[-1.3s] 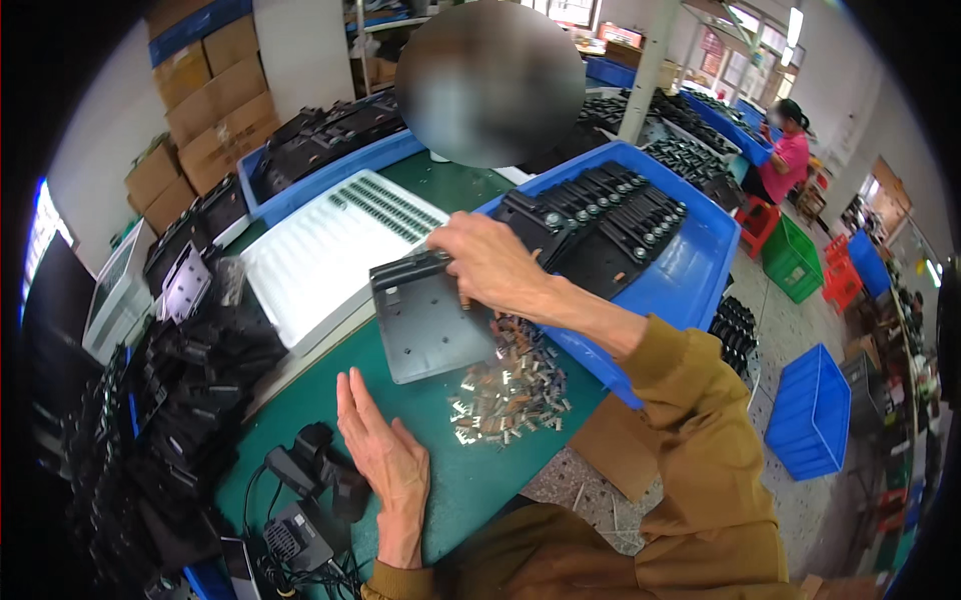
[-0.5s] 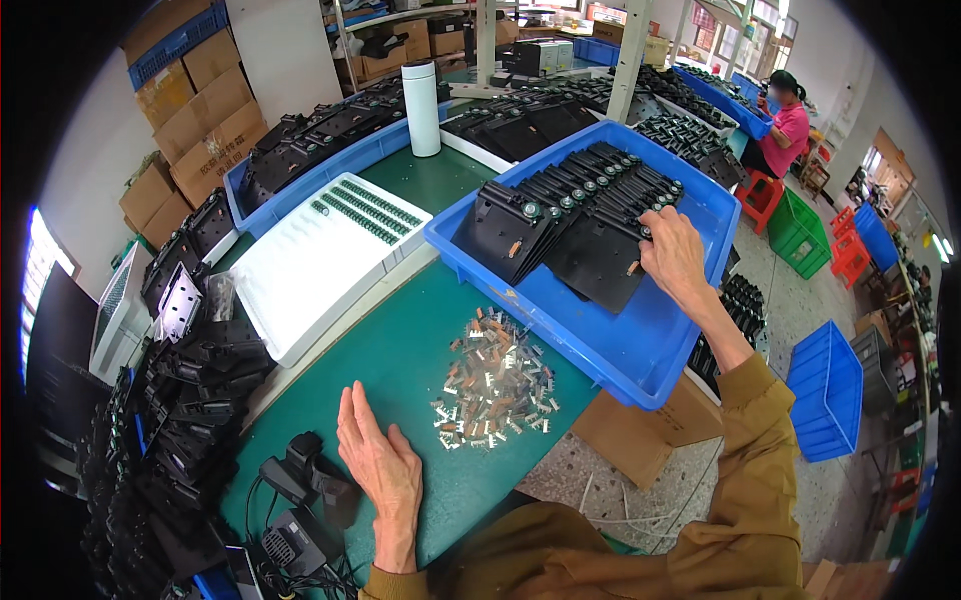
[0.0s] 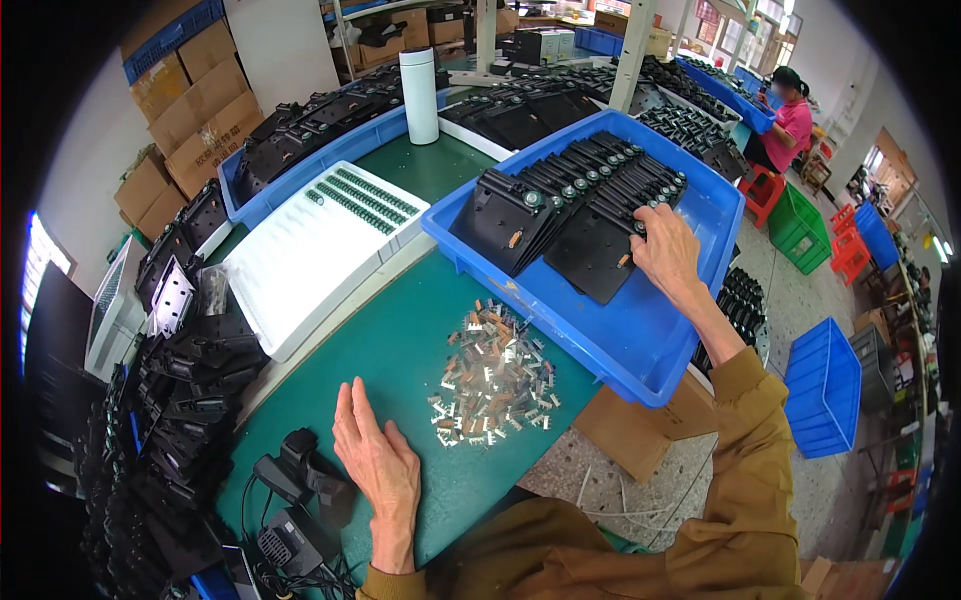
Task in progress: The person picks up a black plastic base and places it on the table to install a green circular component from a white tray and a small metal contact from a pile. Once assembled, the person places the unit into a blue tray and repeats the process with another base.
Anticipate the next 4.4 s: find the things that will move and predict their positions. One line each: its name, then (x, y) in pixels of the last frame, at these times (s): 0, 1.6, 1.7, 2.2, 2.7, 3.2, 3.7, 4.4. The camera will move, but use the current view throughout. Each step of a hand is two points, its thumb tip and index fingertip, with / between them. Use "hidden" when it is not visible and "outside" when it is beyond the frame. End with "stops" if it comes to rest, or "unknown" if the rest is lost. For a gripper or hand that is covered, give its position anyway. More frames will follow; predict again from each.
black plastic base: hidden hidden hidden hidden (215, 352) (211, 346) (212, 314) (339, 344)
left hand: (384, 431)/(354, 383) (387, 431)/(366, 385) (389, 432)/(368, 382) (401, 426)/(377, 382) (421, 423)/(395, 382) (426, 416)/(399, 380) (422, 418)/(395, 381) (387, 425)/(364, 397)
right hand: (643, 239)/(641, 220) (628, 242)/(634, 217) (630, 240)/(637, 216) (596, 220)/(590, 186) (272, 366)/(268, 348) (228, 346)/(223, 322) (206, 299)/(205, 278) (371, 279)/(352, 258)

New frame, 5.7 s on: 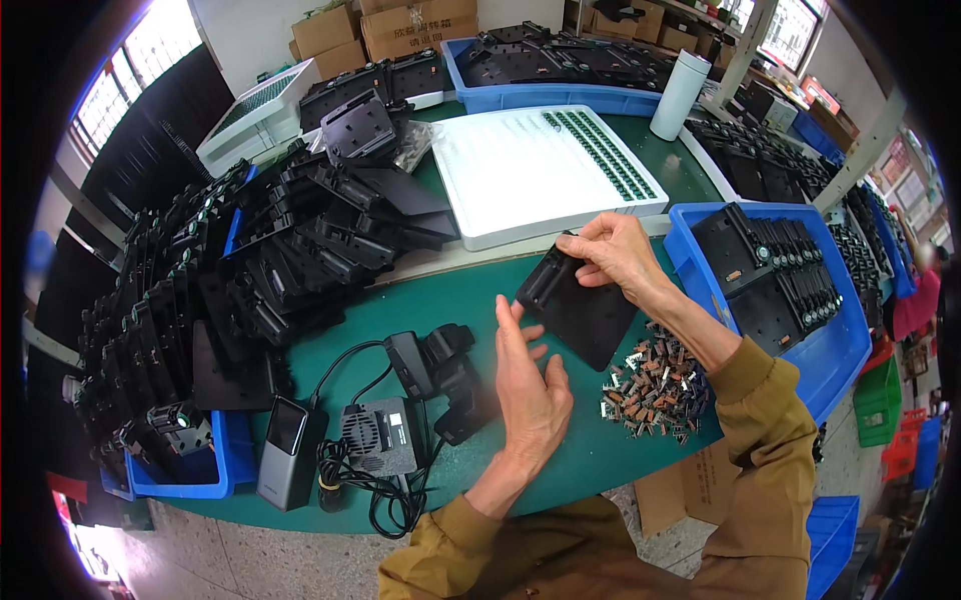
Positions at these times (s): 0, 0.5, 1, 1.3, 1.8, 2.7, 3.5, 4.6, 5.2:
green circular component: hidden hidden hidden hidden hidden (568, 236) (579, 258) stops
left hand: (551, 362)/(507, 302) (573, 373)/(575, 322) (566, 380)/(571, 342) (571, 388)/(577, 344) (575, 390)/(577, 353) (555, 382)/(559, 347) (550, 386)/(561, 354) (552, 384)/(560, 355) (554, 391)/(560, 350)
right hand: (556, 238)/(575, 245) (578, 248)/(583, 262) (584, 245)/(594, 256) (580, 140)/(572, 138) (564, 130)/(558, 127) (572, 243)/(561, 232) (582, 264)/(573, 252) (584, 262)/(579, 257) (591, 260)/(584, 243)

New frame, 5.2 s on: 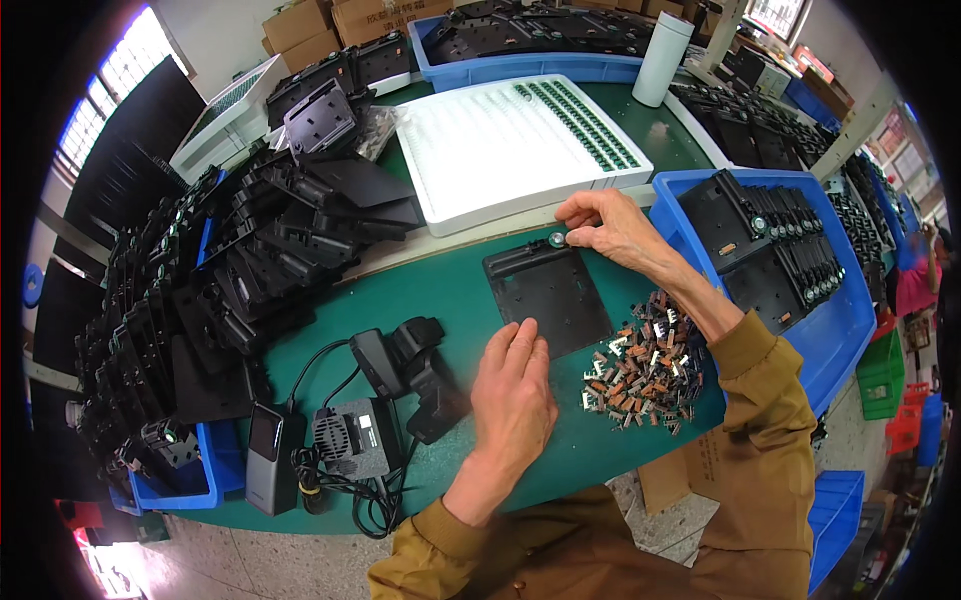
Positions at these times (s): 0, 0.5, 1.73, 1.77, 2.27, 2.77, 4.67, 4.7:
black plastic base: (547, 297) (547, 297) (547, 297) (547, 297) (547, 297) (547, 297) (562, 273) (569, 272)
small metal contact: hidden hidden (626, 302) (626, 303) (608, 300) (605, 295) hidden hidden
left hand: (534, 382)/(537, 338) (537, 389)/(539, 341) (534, 388)/(538, 341) (534, 388)/(538, 342) (534, 377)/(538, 342) (533, 374)/(539, 342) (523, 366)/(532, 303) (517, 363)/(526, 301)
right hand: (570, 238)/(562, 220) (599, 178)/(592, 169) (639, 302)/(631, 295) (637, 302)/(629, 296) (620, 297)/(612, 291) (614, 301)/(602, 288) (602, 240)/(586, 210) (608, 236)/(594, 205)

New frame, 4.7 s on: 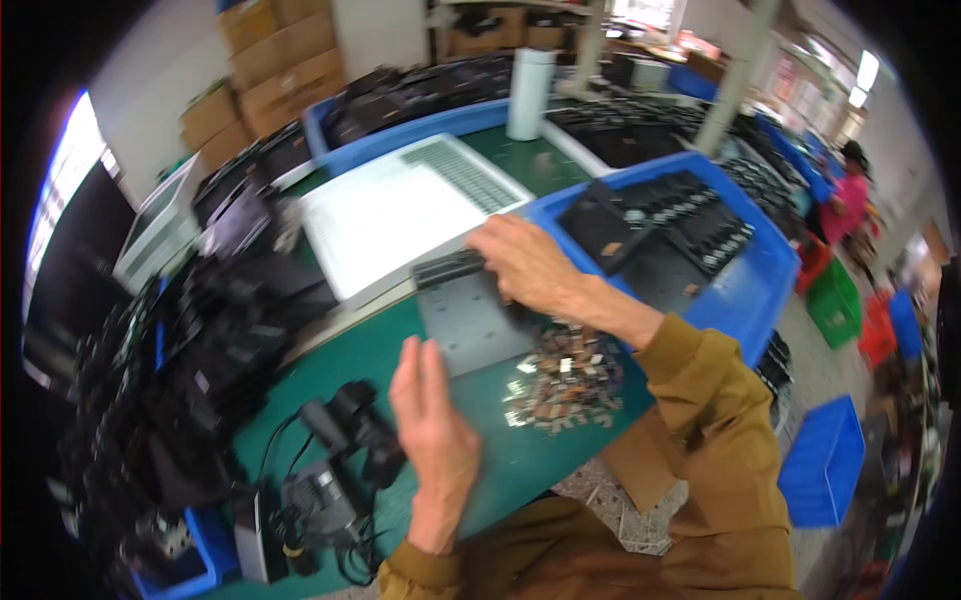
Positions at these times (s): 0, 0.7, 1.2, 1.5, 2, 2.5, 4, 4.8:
black plastic base: (473, 312) (719, 287) (666, 290) (664, 283) (661, 285) (648, 279) stops
black plastic base: (282, 279) (282, 279) (282, 279) (282, 279) (282, 279) (282, 279) hidden (323, 196)
small metal contact: hidden (743, 303) (689, 305) (682, 299) stops
left hand: (441, 402)/(429, 346) (459, 413)/(462, 356) (456, 415)/(458, 362) unknown
right hand: (498, 271)/(477, 247) (747, 280)/(751, 259) (701, 285)/(703, 268) (697, 282)/(701, 267) (695, 286)/(701, 263) (689, 285)/(701, 261) (323, 251)/(314, 233) (376, 166)/(366, 152)

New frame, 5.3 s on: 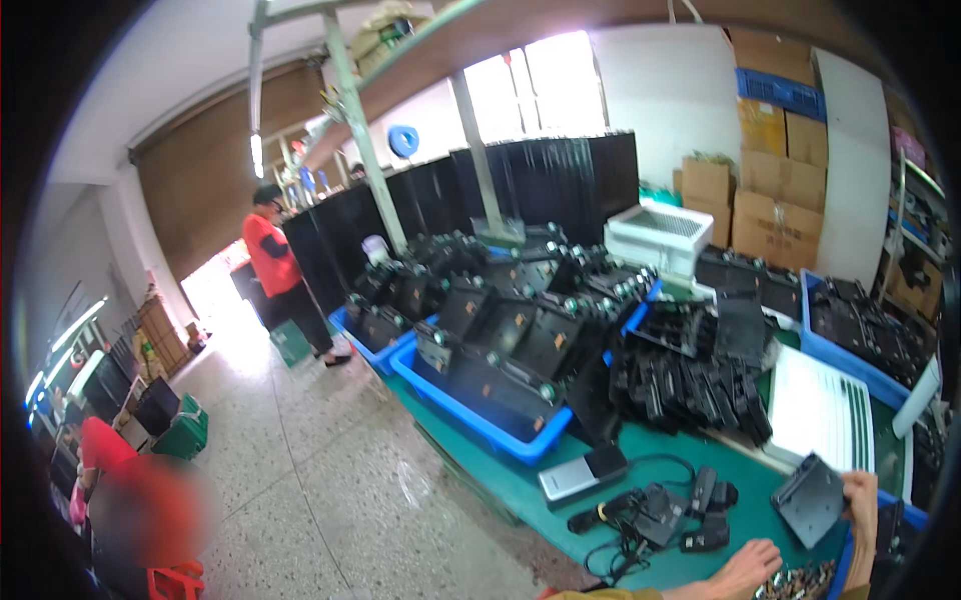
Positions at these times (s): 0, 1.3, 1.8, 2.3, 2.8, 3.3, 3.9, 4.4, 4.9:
black plastic base: (811, 499) (794, 509) (792, 509) (789, 513) (784, 523) stops
left hand: (751, 583)/(773, 562) (755, 573)/(763, 565) (744, 572)/(762, 558) (743, 580)/(766, 567) (746, 568)/(770, 540) (746, 558)/(769, 530) (748, 563)/(765, 537) (749, 569)/(762, 545) (748, 571)/(762, 547)
right hand: (847, 491)/(839, 486) (824, 508)/(818, 500) (818, 500)/(813, 495) (820, 511)/(812, 503) (810, 534)/(809, 541) (803, 539)/(808, 546) (844, 412)/(844, 406) (840, 397)/(837, 390) (843, 394)/(847, 387)

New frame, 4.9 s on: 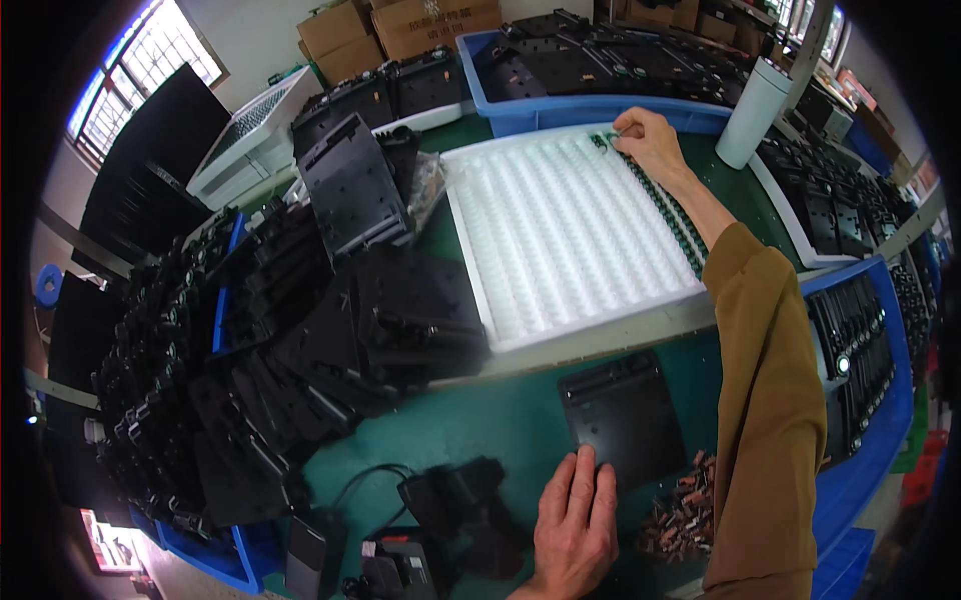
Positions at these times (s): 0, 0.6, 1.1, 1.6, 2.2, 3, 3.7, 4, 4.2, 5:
green circular component: (614, 139) (634, 332) (635, 334) (637, 336) (636, 332) (635, 339) stops
left hand: (610, 503)/(608, 469) (599, 483)/(601, 453) (594, 479)/(597, 451) unknown
right hand: (614, 145)/(614, 133) (638, 342)/(629, 323) (645, 345)/(637, 319) (647, 347)/(640, 328) (643, 346)/(640, 323) (652, 339)/(646, 320) (642, 344)/(641, 327) (645, 336)/(643, 323) (638, 343)/(635, 327) (710, 432)/(693, 421)

